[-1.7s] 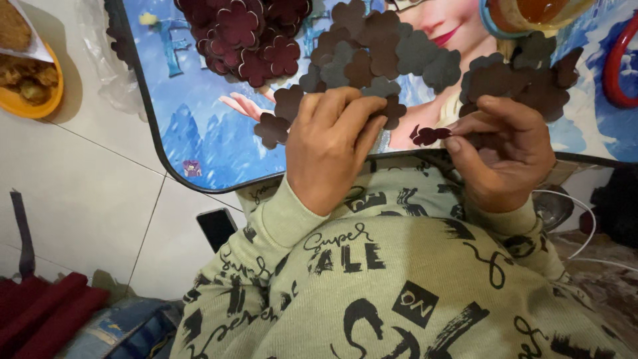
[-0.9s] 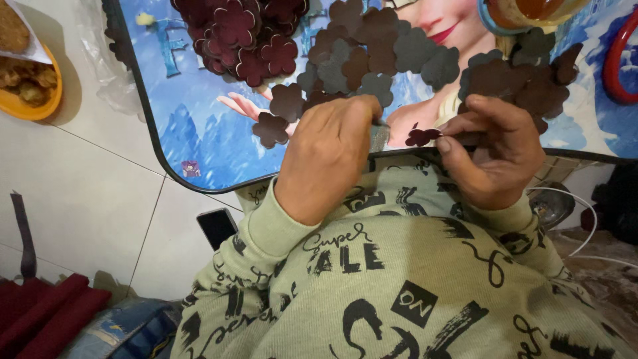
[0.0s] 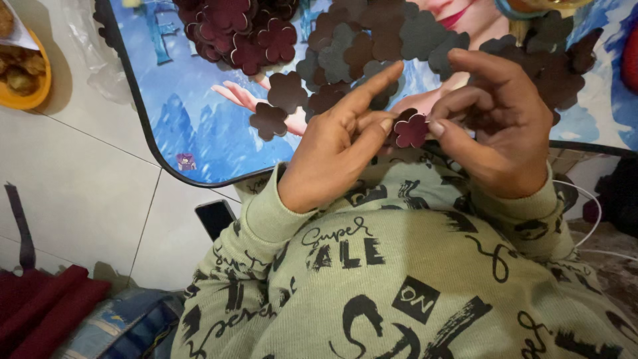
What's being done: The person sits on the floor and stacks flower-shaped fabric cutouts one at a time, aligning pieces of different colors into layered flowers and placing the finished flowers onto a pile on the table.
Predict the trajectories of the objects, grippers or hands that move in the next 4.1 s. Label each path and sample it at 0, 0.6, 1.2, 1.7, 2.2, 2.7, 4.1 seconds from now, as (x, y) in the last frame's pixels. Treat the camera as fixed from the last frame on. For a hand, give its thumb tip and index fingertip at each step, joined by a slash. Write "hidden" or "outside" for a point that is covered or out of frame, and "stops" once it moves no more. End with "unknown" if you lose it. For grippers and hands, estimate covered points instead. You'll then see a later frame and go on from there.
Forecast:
left hand: (388, 124)/(395, 66) (385, 123)/(391, 62) (397, 135)/(387, 61) (396, 132)/(386, 59) (398, 131)/(385, 57) (400, 127)/(384, 53) (404, 130)/(389, 61)
right hand: (440, 124)/(462, 58) (429, 123)/(449, 64) (425, 122)/(446, 61) (440, 122)/(455, 57) (423, 125)/(445, 60) (423, 127)/(445, 65) (431, 128)/(456, 48)

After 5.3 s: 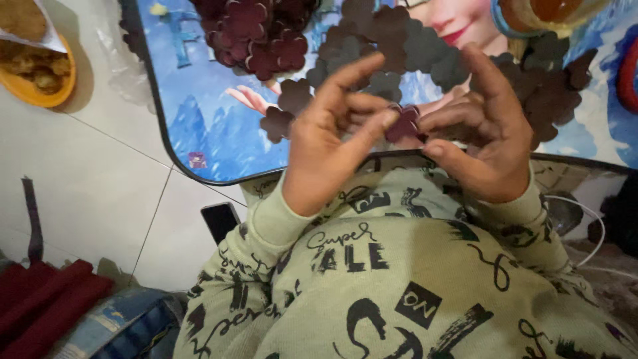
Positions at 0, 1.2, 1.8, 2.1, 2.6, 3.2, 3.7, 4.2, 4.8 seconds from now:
small maroon flower cutout with white back: (403, 124) (271, 10) stops
small maroon flower cutout with white back: hidden hidden (427, 54) (425, 75) (440, 96) (432, 102) (427, 106) (420, 147) (451, 144)
left hand: (392, 109)/(372, 50) (405, 2)/outside (415, 46)/outside (413, 81)/(394, 7) (418, 97)/(396, 16) (414, 96)/(376, 10) (409, 101)/(372, 15) (408, 141)/(394, 65) (365, 93)/(362, 68)
right hand: (428, 144)/(472, 51) (495, 45)/outside (504, 65)/(553, 28) (487, 114)/(519, 75) (453, 115)/(440, 99) (453, 126)/(437, 104) (484, 132)/(485, 112) (435, 150)/(492, 103) (476, 144)/(530, 84)

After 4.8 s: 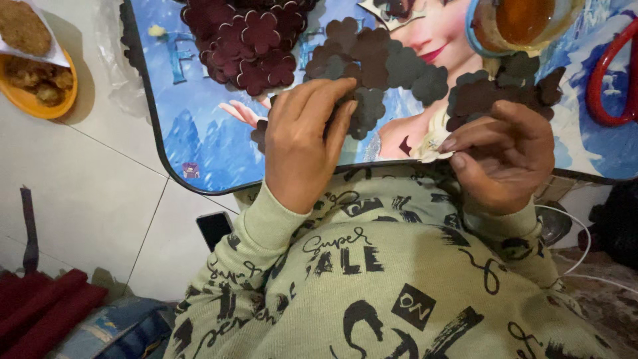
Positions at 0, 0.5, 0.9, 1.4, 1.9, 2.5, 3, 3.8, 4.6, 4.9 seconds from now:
small maroon flower cutout with white back: (437, 155) (433, 152) (437, 154) (437, 156) (409, 149) (407, 145) stops
dark brown flower cutout: hidden hidden (402, 125) (406, 133) (403, 140) stops
left hand: (352, 107)/(347, 84) (370, 125)/(367, 98) (379, 121)/(403, 104) (392, 129)/(408, 119) (387, 140)/(411, 123) (381, 133)/(400, 101) (399, 147)/(397, 93) (395, 145)/(394, 93) (396, 142)/(382, 80) (396, 141)/(380, 79)
right hand: (461, 155)/(508, 99) (455, 150)/(493, 99) (463, 150)/(498, 99) (461, 148)/(485, 97) (433, 141)/(445, 90) (433, 137)/(444, 88) (427, 138)/(442, 90) (425, 143)/(446, 90) (444, 131)/(454, 83) (425, 143)/(445, 82)

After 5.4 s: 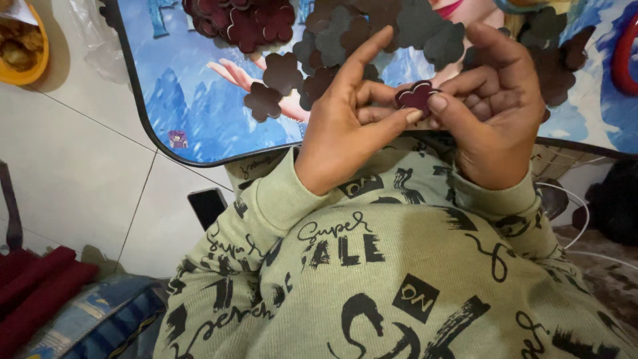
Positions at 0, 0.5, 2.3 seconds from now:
left hand: (408, 116)/(382, 30) (400, 96)/(362, 16) outside
right hand: (440, 100)/(477, 35) (437, 105)/(468, 40) (454, 108)/(470, 71)

